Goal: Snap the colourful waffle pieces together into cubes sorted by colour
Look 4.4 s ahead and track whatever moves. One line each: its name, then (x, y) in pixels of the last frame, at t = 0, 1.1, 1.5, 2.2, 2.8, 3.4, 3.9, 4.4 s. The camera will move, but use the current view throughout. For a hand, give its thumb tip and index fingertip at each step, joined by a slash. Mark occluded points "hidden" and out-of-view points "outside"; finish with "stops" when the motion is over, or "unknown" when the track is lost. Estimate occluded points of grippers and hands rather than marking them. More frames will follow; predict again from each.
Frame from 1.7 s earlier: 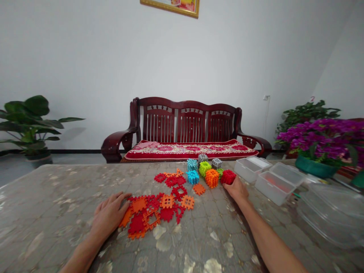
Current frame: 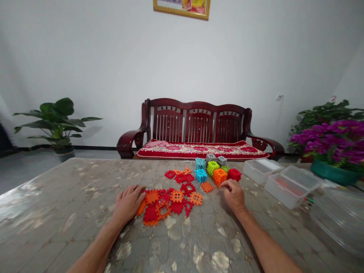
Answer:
red open-frame waffle piece: (188, 189) (188, 189) (188, 189) (187, 188) (199, 188) (197, 188) (197, 188) (236, 167)
right hand: (228, 190)/(221, 186) (206, 188)/(201, 185) (206, 188)/(202, 185) (187, 192)/(189, 186) (203, 184)/(201, 188) (202, 191)/(193, 186) (202, 191)/(195, 184) (237, 170)/(236, 165)

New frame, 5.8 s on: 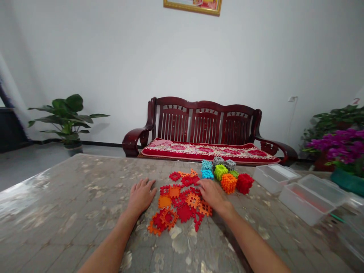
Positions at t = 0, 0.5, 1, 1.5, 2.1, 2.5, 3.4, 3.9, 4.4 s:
red cut-out waffle piece: hidden hidden hidden hidden hidden hidden (193, 186) (198, 186) (203, 184)
right hand: (201, 187)/(196, 185) (197, 184)/(194, 185) (197, 185)/(195, 184) (198, 185)/(194, 183) (192, 187)/(194, 186) (197, 187)/(193, 185) (199, 189)/(197, 181) (203, 187)/(201, 187) (205, 188)/(205, 190)

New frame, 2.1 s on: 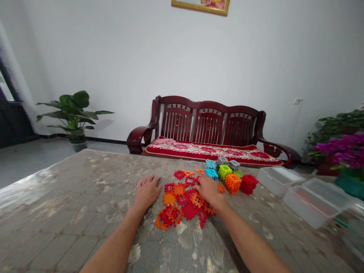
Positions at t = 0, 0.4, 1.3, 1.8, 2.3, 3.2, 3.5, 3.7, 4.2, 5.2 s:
red cut-out waffle piece: hidden hidden (198, 185) (203, 185) (208, 182) (207, 179) (203, 178) (200, 179) (205, 185) (203, 188)
solid red square waffle piece: hidden hidden hidden hidden (200, 189) (199, 186) (194, 184) (190, 186) (183, 197) (183, 197)
left hand: (160, 185)/(160, 179) (160, 185)/(159, 179) (160, 185)/(159, 179) (160, 184)/(160, 179) (160, 184)/(159, 178) (159, 184)/(160, 178) (171, 179)/(173, 175) (184, 185)/(186, 179) (177, 179)/(180, 176) (158, 184)/(159, 180)
right hand: (197, 186)/(199, 184) (201, 186)/(197, 184) (203, 188)/(201, 180) (208, 186)/(206, 186) (210, 187)/(210, 189) (207, 183)/(209, 185) (202, 182)/(204, 184) (198, 183)/(199, 185) (209, 183)/(205, 186) (203, 192)/(204, 189)

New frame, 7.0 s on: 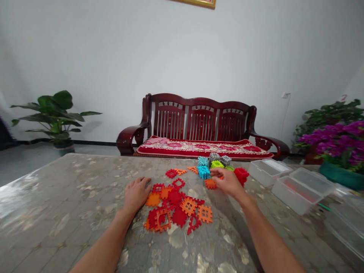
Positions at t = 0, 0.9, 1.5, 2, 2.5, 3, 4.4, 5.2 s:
solid red square waffle piece: (175, 197) (174, 196) (193, 184) (192, 184) (192, 185) (235, 164) hidden hidden
right hand: (215, 178)/(209, 172) (173, 203)/(174, 194) (198, 185)/(196, 179) (196, 188)/(193, 179) (194, 190)/(193, 179) (235, 166)/(240, 158) (173, 177)/(171, 171) (173, 181)/(174, 175)

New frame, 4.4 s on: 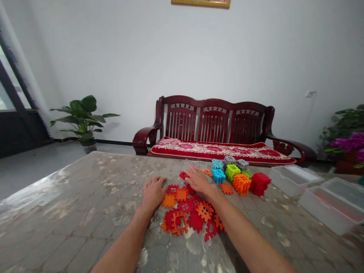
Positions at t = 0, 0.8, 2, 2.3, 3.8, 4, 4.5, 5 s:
solid red square waffle piece: (184, 175) (187, 180) (264, 176) hidden hidden hidden hidden hidden
red window waffle piece: hidden hidden hidden hidden (194, 193) (193, 192) (205, 191) (205, 190)
solid red square waffle piece: (196, 221) (196, 221) (196, 221) (196, 221) (194, 210) (195, 206) (199, 201) (199, 201)
right hand: (187, 179)/(184, 172) (187, 183)/(188, 177) (264, 177)/(268, 167) (257, 174)/(256, 165) (194, 199)/(195, 186) (197, 199)/(191, 185) (208, 186)/(202, 178) (206, 197)/(203, 187)

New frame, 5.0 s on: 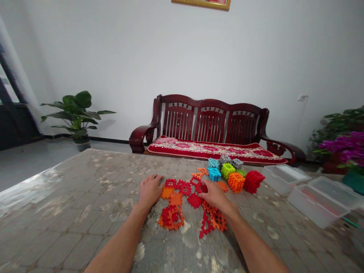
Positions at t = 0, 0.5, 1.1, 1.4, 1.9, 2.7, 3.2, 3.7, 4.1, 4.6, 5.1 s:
red window waffle piece: (201, 188) (200, 186) (200, 185) (212, 172) (257, 171) hidden hidden hidden hidden hidden hidden
solid red square waffle piece: (195, 200) (195, 200) (195, 200) (195, 200) (195, 200) (195, 200) (195, 200) (195, 200) (191, 191) (205, 191) (206, 189)
red triangular waffle piece: (205, 226) (205, 226) (205, 226) (205, 226) (205, 226) (203, 223) (202, 203) stops
right hand: (202, 194)/(199, 185) (202, 189)/(200, 184) (202, 190)/(202, 184) (212, 175)/(212, 169) (257, 174)/(260, 169) (203, 226)/(201, 196) (209, 186)/(204, 186) (200, 196)/(197, 190) (194, 195)/(193, 193) (208, 184)/(206, 182) (207, 192)/(206, 186)

